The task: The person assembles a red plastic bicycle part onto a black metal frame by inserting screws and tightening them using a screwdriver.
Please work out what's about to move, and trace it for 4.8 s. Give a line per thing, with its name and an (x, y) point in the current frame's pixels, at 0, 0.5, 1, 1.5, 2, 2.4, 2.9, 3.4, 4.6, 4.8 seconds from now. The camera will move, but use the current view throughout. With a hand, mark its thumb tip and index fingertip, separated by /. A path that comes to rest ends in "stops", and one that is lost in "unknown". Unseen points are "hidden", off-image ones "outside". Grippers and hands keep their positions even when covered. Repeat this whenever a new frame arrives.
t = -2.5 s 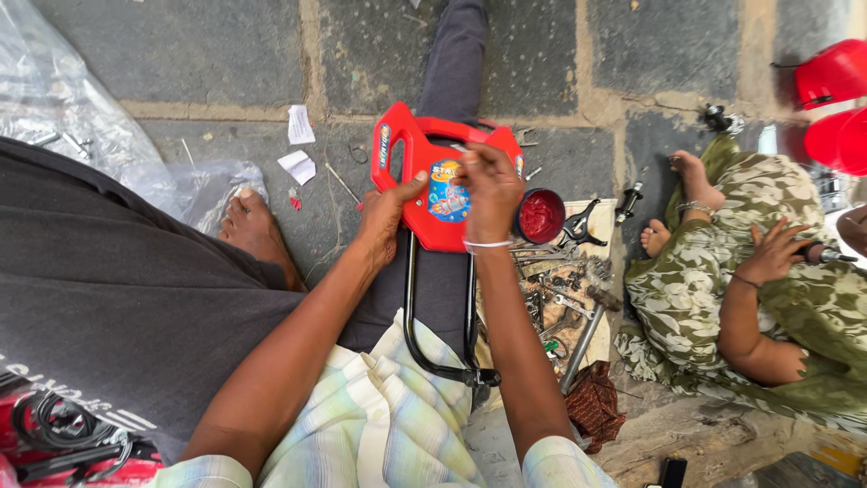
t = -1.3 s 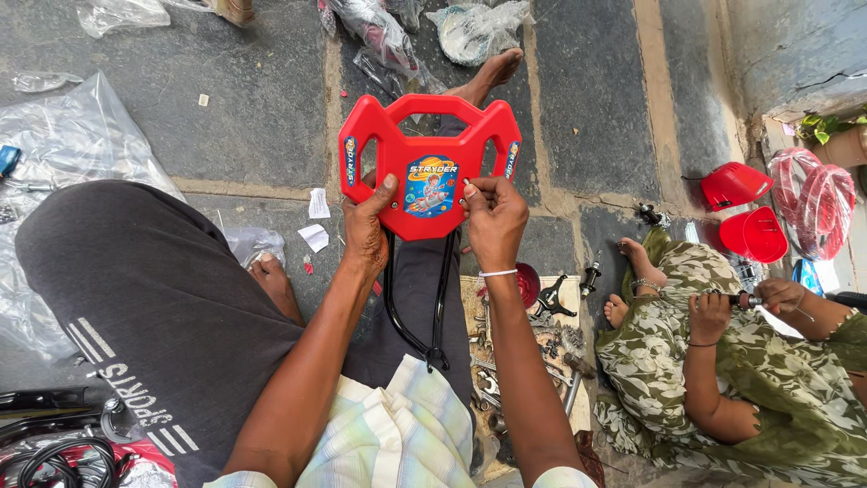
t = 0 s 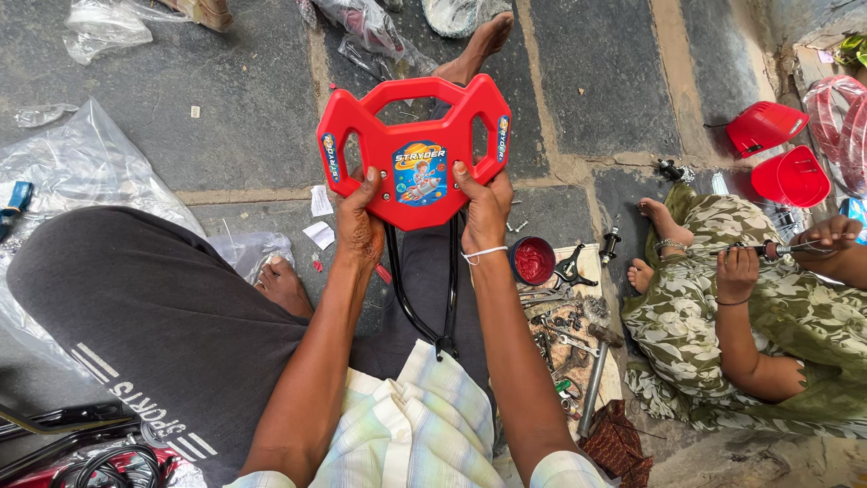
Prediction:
red plastic backrest with black metal frame: (416, 165) (406, 166) (437, 196) (404, 163) (440, 135) (459, 163) (475, 186) (478, 197) (462, 198) (463, 198)
left hand: (373, 171)/(375, 156) (369, 166)/(381, 161) (400, 177)/(414, 178) (358, 156)/(379, 150) (427, 182)/(406, 149) (437, 211)/(437, 176) (457, 240)/(454, 194) (471, 244)/(463, 202) stops
right hand: (458, 163)/(471, 152) (488, 165)/(477, 156) (447, 203)/(419, 187) (456, 238)/(442, 270) (439, 241)/(439, 249) (541, 216)/(533, 207) (535, 94)/(526, 98) (543, 135)/(545, 127) (477, 204)/(476, 196) (475, 200)/(477, 194)

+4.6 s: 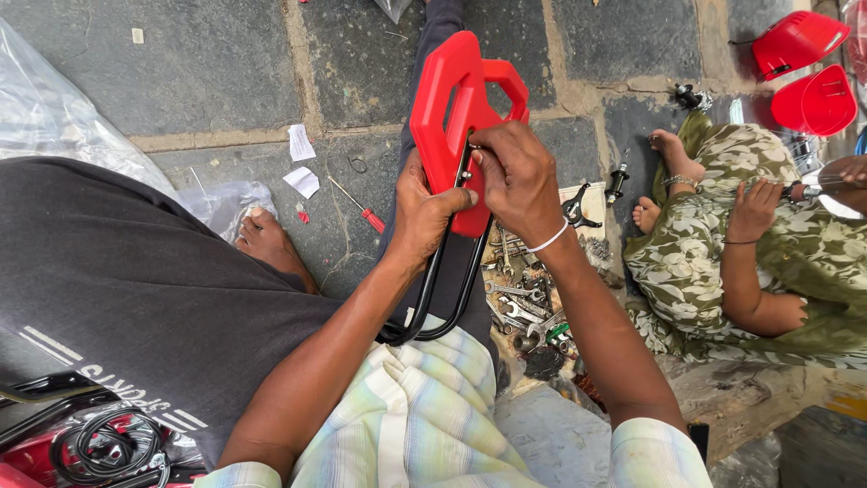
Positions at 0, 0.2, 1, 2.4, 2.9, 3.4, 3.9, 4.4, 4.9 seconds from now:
red plastic backrest with black metal frame: (463, 142) (464, 143) (455, 136) (456, 143) (451, 149) (456, 153) (456, 151) (399, 84) (275, 34)
left hand: (471, 196)/(456, 149) (472, 197)/(456, 150) (459, 196)/(450, 142) (466, 200)/(450, 149) (460, 200)/(449, 153) (462, 201)/(452, 152) (441, 167)/(424, 150) (373, 121)/(358, 123) (209, 39)/(223, 64)
right hand: (481, 150)/(480, 140) (478, 145)/(481, 137) (456, 136)/(476, 162) (468, 137)/(479, 156) (461, 138)/(466, 167) (460, 138)/(470, 152) (511, 191)/(507, 200) (510, 205)/(507, 202) (418, 155)/(419, 154)

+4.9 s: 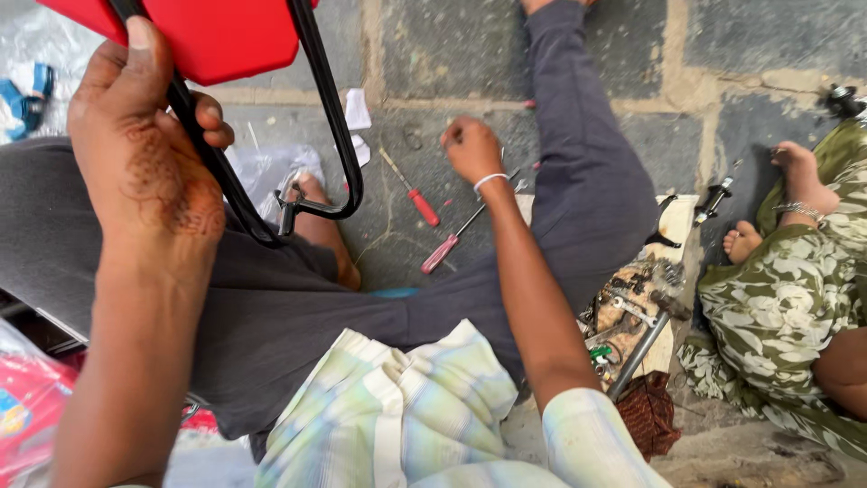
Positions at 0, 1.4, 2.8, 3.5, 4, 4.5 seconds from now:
red plastic backrest with black metal frame: (224, 27) (317, 333) (497, 149) (507, 167) (535, 171) (532, 157)
small metal wrench: hidden (559, 277) hidden outside hidden hidden
left hand: (137, 36)/(165, 61) (223, 172)/(214, 212) (428, 180)/(444, 229) outside (400, 226)/(419, 183) (415, 232)/(433, 216)
right hand: (444, 144)/(446, 143) (549, 279)/(551, 273) outside outside/(469, 11) outside outside

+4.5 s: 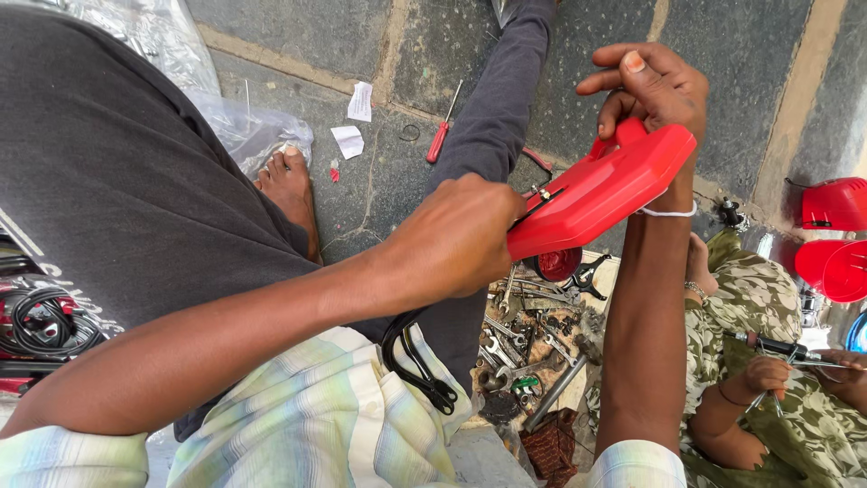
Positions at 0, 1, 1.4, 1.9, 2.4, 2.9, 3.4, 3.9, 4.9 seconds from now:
red plastic backrest with black metal frame: (593, 197) (529, 163) (525, 155) (525, 159) (527, 159) (526, 161) (525, 163) (519, 161) (519, 168)
long screwdriver with pink handle: hidden hidden (529, 270) (620, 294) (600, 286) (614, 271) (607, 271) (601, 277) (597, 262)
left hand: (493, 239)/(507, 227) (487, 206)/(480, 182) (485, 193)/(484, 169) (489, 193)/(482, 171) (485, 198)/(478, 179) (489, 193)/(482, 179) (485, 191)/(474, 175) (479, 189)/(474, 172) (477, 191)/(471, 175)
right hand: (635, 54)/(606, 58) (493, 202)/(490, 208) (548, 224)/(551, 216) (649, 349)/(663, 313) (627, 338)/(637, 308) (654, 307)/(666, 308) (634, 327)/(648, 318) (641, 307)/(638, 308) (621, 313)/(626, 305)

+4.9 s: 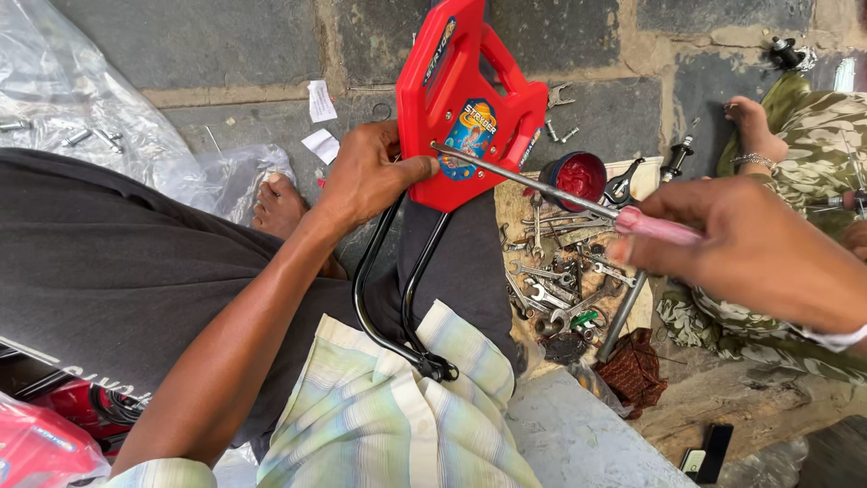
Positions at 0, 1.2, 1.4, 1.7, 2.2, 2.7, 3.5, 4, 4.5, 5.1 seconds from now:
long screwdriver with pink handle: (583, 202) (588, 191) (584, 199) (573, 203) (582, 209) (769, 69) outside outside outside (594, 203)
left hand: (429, 167)/(422, 151) (433, 167)/(429, 146) (432, 166)/(430, 141) (430, 164)/(426, 141) (434, 171)/(427, 149) (433, 173)/(429, 144) (424, 104)/(439, 103) (413, 112)/(441, 107) (441, 144)/(439, 113) (430, 137)/(435, 114)
right hand: (622, 254)/(632, 240) (634, 227)/(659, 206) (623, 233)/(642, 210) (629, 234)/(643, 220) (620, 243)/(630, 229) (709, 59)/(696, 82) outside outside outside (624, 254)/(642, 216)

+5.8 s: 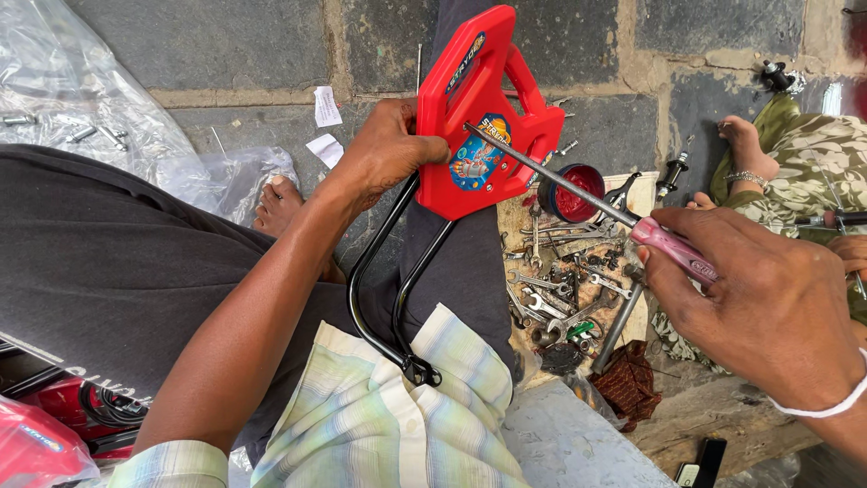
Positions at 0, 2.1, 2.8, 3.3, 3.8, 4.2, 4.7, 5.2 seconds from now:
red plastic backrest with black metal frame: (482, 136) (481, 147) (477, 145) (475, 147) (474, 145) (472, 147) (465, 120) (483, 37)
long screwdriver with pink handle: (603, 206) (615, 231) (597, 209) (595, 212) (592, 210) (594, 204) (716, 204) (528, 157)
left hand: (445, 153)/(453, 129) (447, 163)/(453, 136) (436, 160)/(445, 138) (437, 162)/(446, 144) (435, 160)/(442, 139) (435, 163)/(441, 140) (425, 140)/(427, 115) (436, 171)/(389, 82)
right hand: (653, 249)/(665, 214) (631, 236)/(626, 262) (663, 236)/(686, 209) (632, 250)/(661, 241) (654, 243)/(672, 213) (620, 236)/(642, 227) (690, 216)/(657, 229) (543, 123)/(491, 122)

